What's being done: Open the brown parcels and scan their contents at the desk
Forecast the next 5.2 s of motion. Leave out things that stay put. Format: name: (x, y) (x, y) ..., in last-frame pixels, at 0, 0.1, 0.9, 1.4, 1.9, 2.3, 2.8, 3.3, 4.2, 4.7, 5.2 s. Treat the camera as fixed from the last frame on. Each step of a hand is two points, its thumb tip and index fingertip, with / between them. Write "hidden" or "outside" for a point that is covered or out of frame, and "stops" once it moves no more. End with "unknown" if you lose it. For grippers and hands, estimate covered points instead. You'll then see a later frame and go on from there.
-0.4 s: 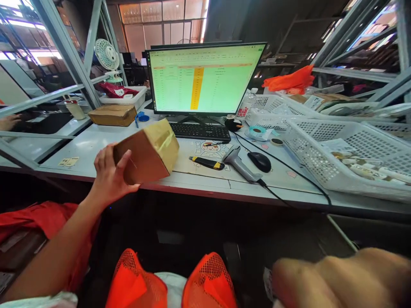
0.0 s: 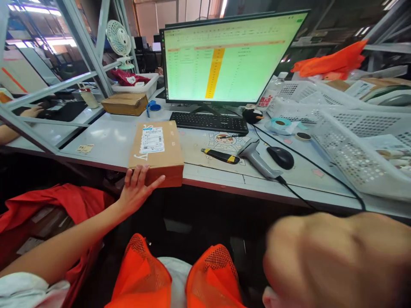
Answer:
brown cardboard parcel with shipping label: (157, 152) (159, 153) (164, 152) (170, 154) (166, 147) (168, 147) (160, 147) (161, 146) (163, 145) (162, 146) (169, 140)
grey barcode scanner: (256, 159) (256, 159) (250, 149) (191, 84) (239, 74) (187, 49) (241, 132) (245, 147) stops
black and yellow utility knife: (221, 156) (221, 156) (221, 156) (221, 156) (221, 156) (221, 156) (221, 156) (221, 156) (212, 149) (209, 150) (213, 175)
left hand: (150, 186)/(162, 177) (154, 187)/(162, 178) (142, 153)/(145, 147) (144, 150)/(150, 144) (176, 171)/(169, 158) (179, 169)/(177, 162) (153, 154)/(152, 150) unknown

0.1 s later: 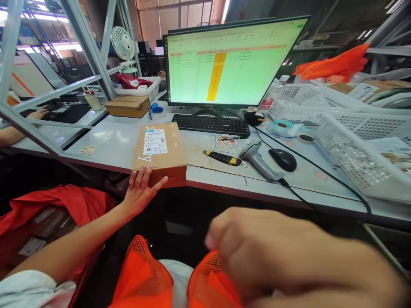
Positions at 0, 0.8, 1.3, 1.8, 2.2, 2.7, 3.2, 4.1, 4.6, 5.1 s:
brown cardboard parcel with shipping label: (160, 153) (166, 152) (171, 154) (168, 147) (169, 147) (161, 147) (162, 146) (164, 146) (163, 147) (170, 141)
grey barcode scanner: (259, 161) (251, 150) (192, 85) (240, 76) (189, 52) (242, 133) (245, 147) stops
black and yellow utility knife: (223, 157) (223, 157) (223, 157) (223, 157) (223, 157) (223, 157) (223, 157) (213, 150) (210, 150) (214, 175)
left hand: (155, 187)/(163, 178) (144, 153)/(146, 147) (145, 150)/(152, 144) (177, 171)/(171, 158) (180, 169)/(178, 162) (154, 154)/(154, 150) unknown

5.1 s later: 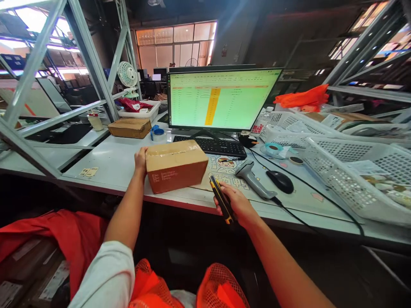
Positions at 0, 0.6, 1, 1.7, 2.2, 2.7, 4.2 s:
brown cardboard parcel with shipping label: (176, 165) (171, 160) (168, 162) (171, 165) (170, 168) (169, 162) (169, 166)
black and yellow utility knife: (222, 202) (230, 192) (207, 158) (228, 151) (150, 143) (223, 163) hidden
left hand: (147, 146)/(148, 148) (169, 154)/(166, 148) (160, 142)/(154, 138) (161, 147)/(159, 142) (174, 166)/(166, 158) (175, 166)/(169, 160) (166, 168)/(164, 154)
right hand: (218, 188)/(213, 186) (218, 176)/(220, 174) (196, 148)/(195, 149) (217, 152)/(215, 145) (149, 147)/(148, 148) (225, 170)/(219, 168) (176, 134)/(183, 140)

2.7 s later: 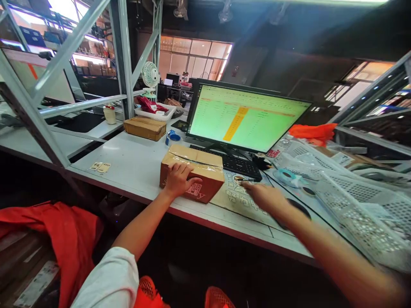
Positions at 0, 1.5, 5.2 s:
black and yellow utility knife: (244, 183) hidden (254, 213)
right hand: (248, 191)/(241, 187) (200, 144)/(204, 151) unknown

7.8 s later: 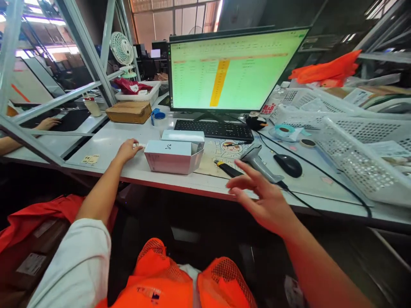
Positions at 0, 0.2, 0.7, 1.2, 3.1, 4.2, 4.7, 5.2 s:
grey barcode scanner: (259, 163) (259, 163) (256, 157) (231, 157) (241, 191) (266, 175) stops
white product box with flap lid: (171, 157) (171, 157) (171, 157) hidden (172, 147) (192, 194) (232, 220) (205, 194)
clear rounded container with beige contents: hidden hidden hidden hidden hidden hidden (233, 249) (211, 215)
right hand: (240, 189)/(238, 161) (258, 166)/(262, 156) (251, 164)/(259, 157) (236, 167)/(239, 164) (247, 202)/(249, 200) (206, 228)/(203, 187) (244, 235)/(245, 192) (262, 256)/(227, 233)

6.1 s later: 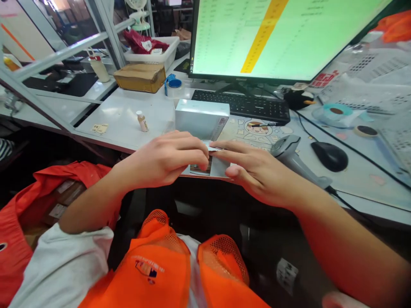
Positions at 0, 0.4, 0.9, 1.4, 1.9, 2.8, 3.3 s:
white product box with flap lid: (207, 163) (202, 157) (195, 157) (202, 157) (204, 165) (256, 132) (228, 155)
clear rounded container with beige contents: (201, 166) (201, 156) (195, 152) (202, 156) (199, 159) (144, 151) (167, 208)
left hand: (193, 162)/(203, 172) (181, 159)/(187, 154) (173, 155)/(191, 139) (193, 154)/(216, 145) (193, 172)/(212, 143) (113, 153)/(126, 147) (145, 199)/(160, 168)
right hand: (222, 169)/(204, 158) (216, 156)/(214, 161) (226, 151)/(205, 142) (225, 147)/(208, 140) (222, 203)/(223, 142) (267, 133)/(269, 136) (224, 202)/(224, 157)

